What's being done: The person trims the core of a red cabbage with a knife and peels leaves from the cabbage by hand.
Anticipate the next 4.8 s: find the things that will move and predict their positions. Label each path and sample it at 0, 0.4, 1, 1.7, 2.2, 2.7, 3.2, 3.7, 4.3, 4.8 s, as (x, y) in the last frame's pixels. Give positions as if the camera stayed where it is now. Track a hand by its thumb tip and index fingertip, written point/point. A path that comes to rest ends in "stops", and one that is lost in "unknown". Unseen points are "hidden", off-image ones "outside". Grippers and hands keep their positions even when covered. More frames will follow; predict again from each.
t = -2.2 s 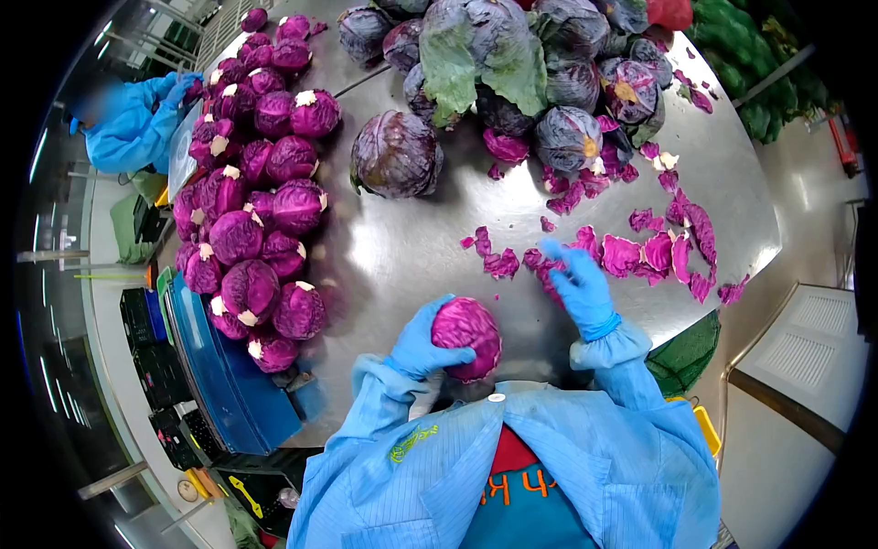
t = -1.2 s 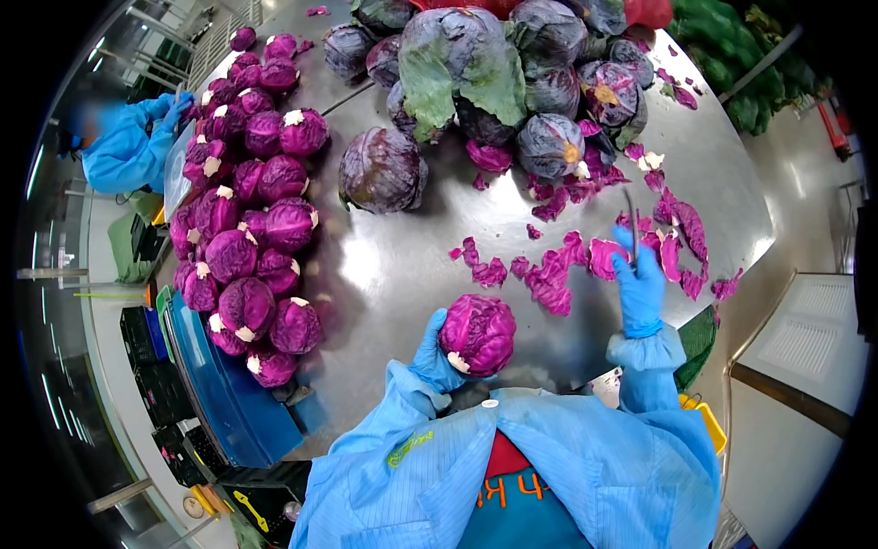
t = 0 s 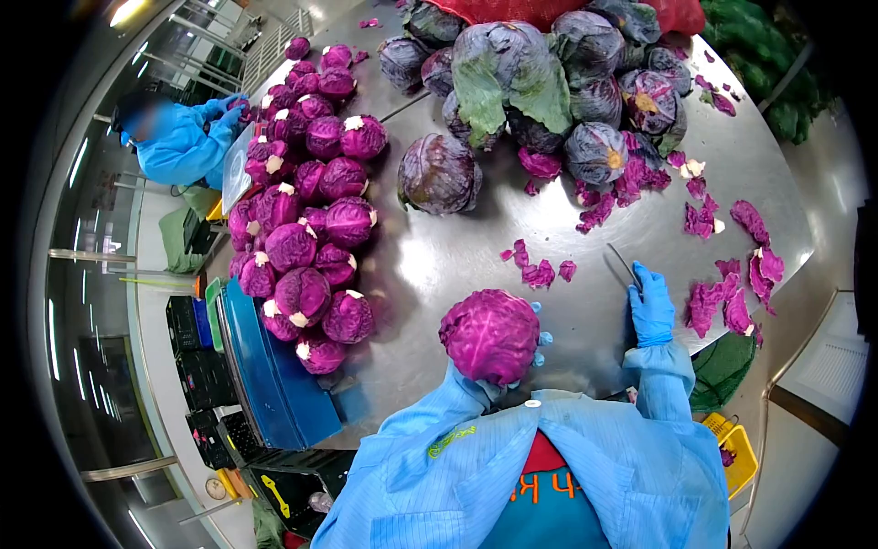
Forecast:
peeled red cabbage: (490, 336) (521, 322) (526, 321) (520, 323) (532, 318) (546, 293) (507, 288) (534, 287) (547, 289) (568, 290)
curved knife with wooden handle: (632, 276) (655, 266) (655, 266) (655, 266) (655, 266) (655, 266) (650, 264) (645, 271) (654, 279) (603, 306)
left hand: (475, 307)/(526, 303) (493, 302)/(536, 297) (492, 298)/(529, 292) (525, 330)/(534, 295) (485, 305)/(544, 310) (540, 301)/(530, 258) (460, 285)/(509, 275) (508, 270)/(526, 271) (564, 295)/(519, 269) (585, 318)/(536, 260)
right hand: (632, 290)/(638, 262) (565, 303)/(546, 253) (531, 325)/(523, 266) (548, 302)/(523, 264) (551, 295)/(527, 268) (598, 273)/(550, 295) (652, 281)/(658, 256) (621, 284)/(623, 283) (631, 294)/(634, 291) (597, 323)/(607, 335)

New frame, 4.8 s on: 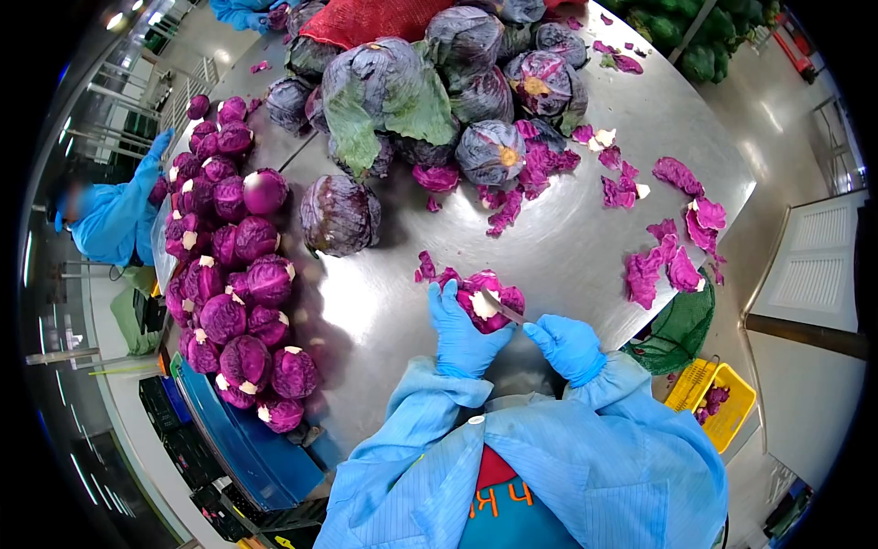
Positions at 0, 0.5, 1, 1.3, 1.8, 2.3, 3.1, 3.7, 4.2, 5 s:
peeled red cabbage: (487, 303) (492, 292) (492, 295) (491, 296) (497, 290) (496, 290) (493, 294) (477, 326) (470, 322) (467, 324)
curved knife with wooden handle: (519, 318) (518, 303) (517, 299) (516, 297) (518, 282) (509, 276) (505, 269) (507, 284) (509, 297) (514, 271)
cupped purple cabbage leaf: hidden hidden hidden hidden hidden hidden hidden (582, 245) (614, 244) (614, 244)
left hand: (512, 326)/(447, 282) (522, 313)/(451, 270) (517, 316)/(453, 271) (516, 318)/(455, 270) (519, 310)/(461, 263) (520, 312)/(459, 264) (518, 315)/(472, 263) (502, 350)/(475, 298) (490, 336)/(435, 306) (481, 340)/(432, 292)
right hand: (523, 331)/(540, 338) (521, 317)/(546, 316) (530, 284)/(540, 303) (518, 305)/(530, 316) (516, 288)/(530, 314) (514, 291)/(530, 300) (502, 287)/(508, 272) (597, 238)/(606, 225) (485, 313)/(501, 303) (498, 295)/(500, 282)

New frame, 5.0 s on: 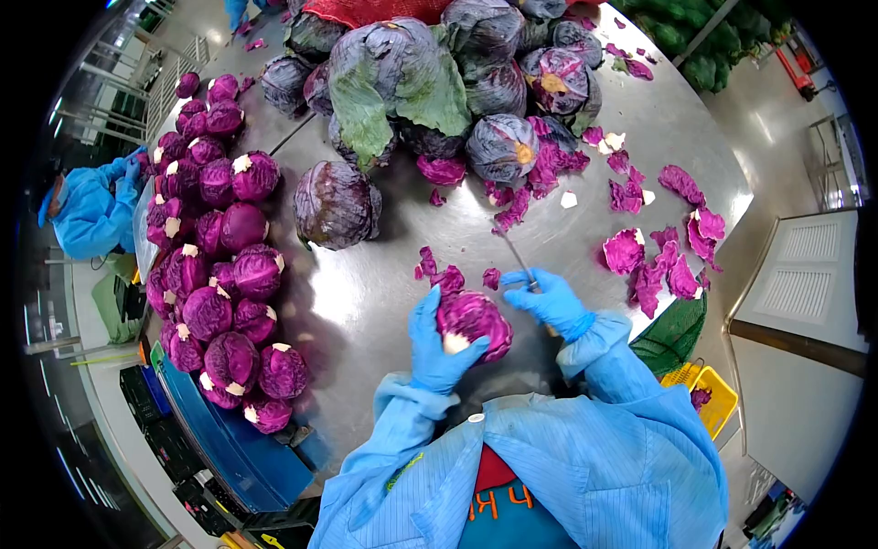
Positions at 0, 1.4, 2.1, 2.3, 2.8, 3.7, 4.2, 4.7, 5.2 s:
peeled red cabbage: (475, 327) (443, 346) (438, 345) (436, 343) (441, 353) (463, 359) (477, 341) (487, 344) (491, 340)
curved knife with wooden handle: (528, 274) (495, 287) (460, 311) (451, 308) (465, 319) (490, 336) (503, 323) (516, 310) (535, 320)
small purple leaf strip: hidden (484, 330) (601, 296) stops
small purple leaf piece: hidden hidden hidden hidden (508, 157) (460, 212) stops
left hand: (489, 343)/(439, 292) (447, 354)/(412, 319) (440, 357)/(438, 307) (436, 350)/(442, 301) (445, 376)/(446, 311) (470, 390)/(447, 321) (496, 368)/(463, 306) (500, 372)/(477, 306) (506, 368)/(483, 306)
right hand: (507, 297)/(507, 283) (487, 315)/(484, 312) (458, 334)/(446, 308) (455, 329)/(444, 307) (507, 217)/(510, 190) (502, 345)/(487, 337) (500, 334)/(494, 306) (509, 342)/(504, 329) (506, 337)/(499, 312)

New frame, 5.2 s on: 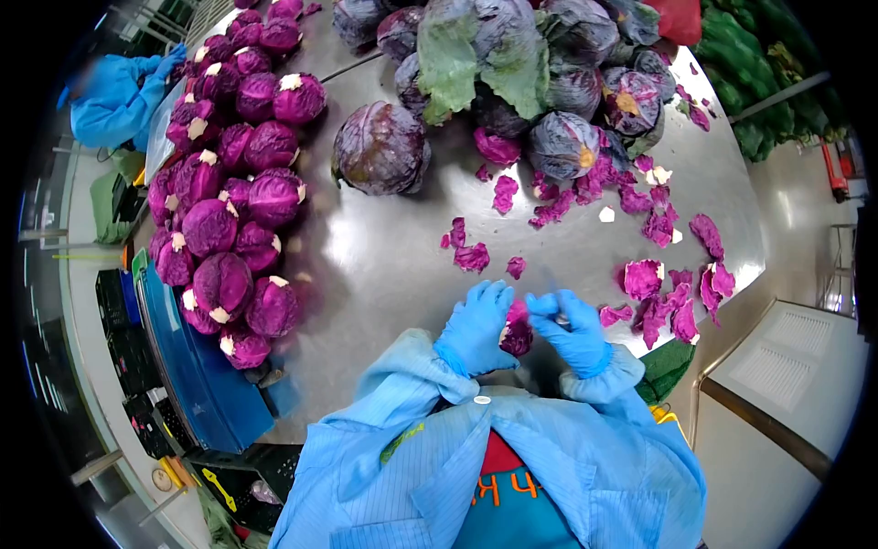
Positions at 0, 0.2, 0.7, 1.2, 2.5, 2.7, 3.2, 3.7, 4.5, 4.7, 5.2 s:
peeled red cabbage: (506, 328) (506, 337) (516, 338) (513, 331) (445, 339) (442, 337) (441, 336) (446, 332) (454, 343) (470, 333) (484, 336)
curved knife with wooden handle: (560, 320) (512, 320) (547, 342) (554, 329) (448, 319) (450, 327) (461, 318) hidden hidden hidden (543, 320)
crinkled purple leaf piece: hidden hidden hidden hidden hidden hidden hidden hidden (543, 276) (572, 275) (520, 274)
left hand: (513, 360)/(508, 293) (517, 356)/(512, 295) (521, 361)/(516, 298) (516, 356)/(514, 294) (417, 334)/(407, 332) (410, 337)/(403, 339) (418, 340)/(421, 308) (412, 362)/(386, 303) (455, 364)/(428, 300) (471, 343)/(446, 303) (486, 343)/(458, 306)
right hand: (528, 329)/(528, 302) (511, 340)/(512, 307) (529, 350)/(527, 330) (533, 339)/(531, 323) (448, 364)/(448, 305) (447, 368)/(443, 310) (447, 361)/(452, 301) (460, 345)/(460, 296) (550, 284)/(557, 272) (570, 289)/(584, 266) (521, 353)/(530, 338)

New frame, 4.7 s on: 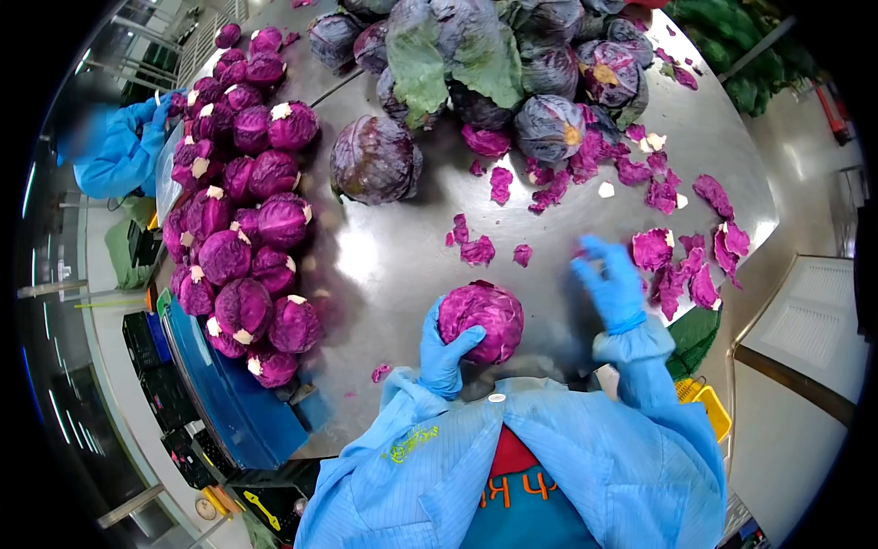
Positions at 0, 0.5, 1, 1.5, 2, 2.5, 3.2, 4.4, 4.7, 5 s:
peeled red cabbage: (480, 324) (495, 325) (513, 320) (499, 300) (400, 309) (356, 327) (498, 319) (509, 305) stops
curved knife with wooden handle: hidden (553, 303) (587, 288) (629, 273) (508, 339) (515, 256) hidden (532, 309) (529, 295) (542, 279)
cupped purple cabbage leaf: (652, 248) (652, 248) (652, 248) (660, 251) (693, 257) stops
crinkled purple leaf piece: (579, 255) (527, 261) (527, 261) (527, 261) (527, 261) (549, 261) hidden hidden hidden hidden
left hand: (482, 333)/(455, 298) (498, 332)/(467, 300) (482, 312)/(504, 303) (518, 328)/(457, 270) (340, 323)/(401, 275) (309, 346)/(368, 306) (523, 348)/(465, 289) (535, 328)/(477, 275) (534, 325)/(476, 273) (534, 333)/(481, 273)
right hand: (575, 268)/(586, 243) (535, 339)/(543, 323) (574, 311)/(569, 289) (620, 254)/(619, 237) (494, 342)/(481, 325) (507, 240)/(508, 217) (576, 329)/(574, 336) (530, 311)/(538, 333) (531, 310)/(543, 321) (524, 306)/(536, 281)

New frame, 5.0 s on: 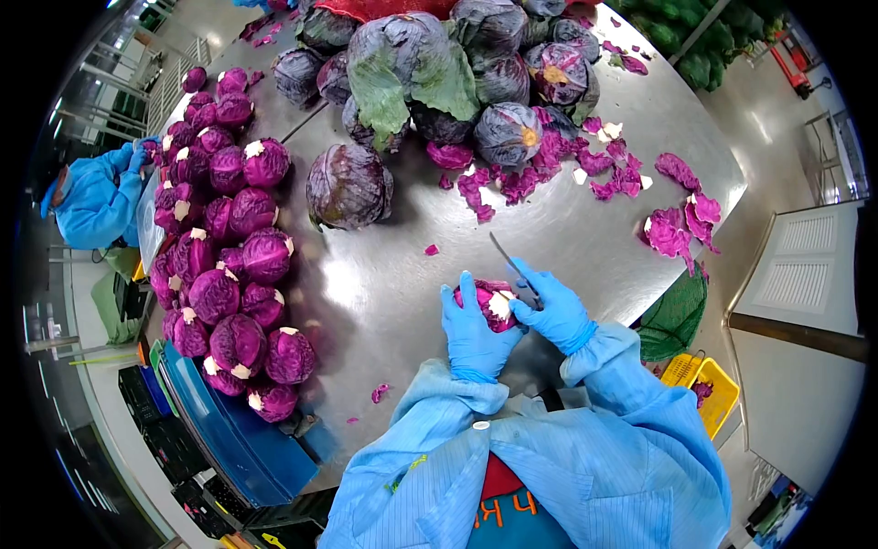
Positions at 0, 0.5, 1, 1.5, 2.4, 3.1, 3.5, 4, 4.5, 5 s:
peeled red cabbage: (487, 306) (494, 308) (472, 338) (467, 332) (486, 311) (466, 319) (458, 319) (458, 320) (450, 327) (463, 320)
curved knife with wooden handle: (520, 274) (487, 289) hidden hidden (498, 291) (499, 293) (478, 310) (493, 288) (565, 197) (490, 318)
left hand: (522, 328)/(462, 278) (511, 319)/(477, 280) (494, 363)/(462, 308) (491, 356)/(428, 298) (508, 322)/(480, 289) (490, 334)/(456, 278) (480, 330)/(453, 271) (478, 337)/(459, 279) (467, 347)/(442, 294) (483, 353)/(446, 285)
right hand: (507, 302)/(515, 277) (502, 318)/(499, 302) (626, 233)/(635, 210) (478, 332)/(474, 298) (506, 315)/(509, 307) (486, 311)/(479, 294) (483, 295)/(475, 289) (478, 314)/(478, 280) (552, 209)/(559, 188) (486, 341)/(477, 309)

